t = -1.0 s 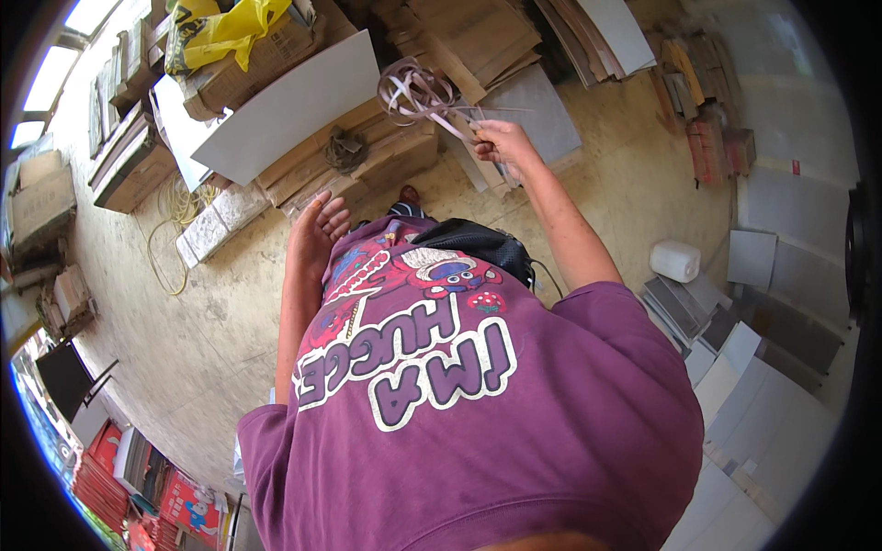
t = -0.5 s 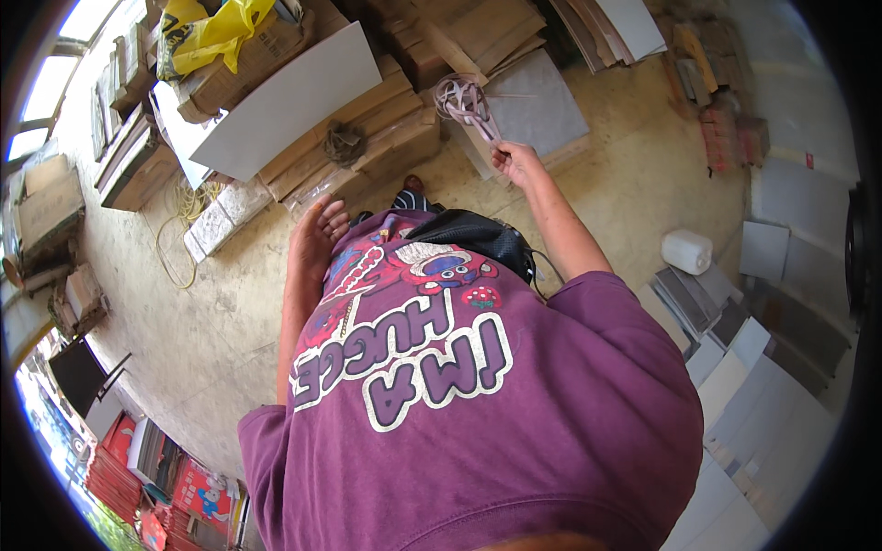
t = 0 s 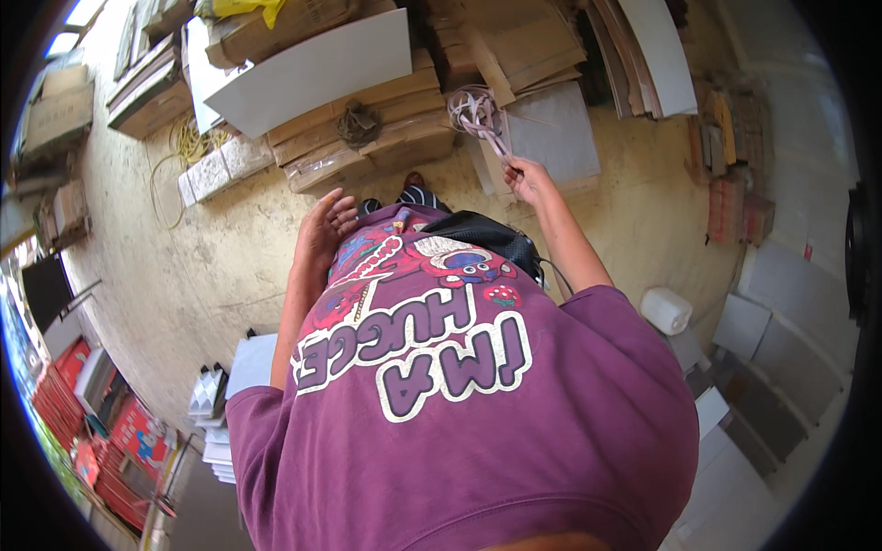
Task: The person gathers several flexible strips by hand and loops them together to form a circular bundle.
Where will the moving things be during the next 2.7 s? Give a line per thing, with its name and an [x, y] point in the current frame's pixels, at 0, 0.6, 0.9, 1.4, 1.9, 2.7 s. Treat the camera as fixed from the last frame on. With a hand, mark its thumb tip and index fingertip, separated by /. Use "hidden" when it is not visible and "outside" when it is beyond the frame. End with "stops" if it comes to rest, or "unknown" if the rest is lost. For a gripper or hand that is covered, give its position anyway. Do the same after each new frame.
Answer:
looped bundle of pinkish-brown strips: [474, 113] [365, 143] [315, 233] [311, 305] [352, 351] [469, 362]
left hand: [328, 195]/[341, 191] [344, 236]/[352, 226] [355, 250]/[368, 239] [347, 296]/[359, 286] [367, 323]/[368, 313] [472, 357]/[472, 351]
right hand: [512, 160]/[507, 158] [440, 154]/[434, 152] [378, 211]/[375, 208] [352, 269]/[351, 265] [352, 297]/[358, 288] [364, 286]/[366, 276]

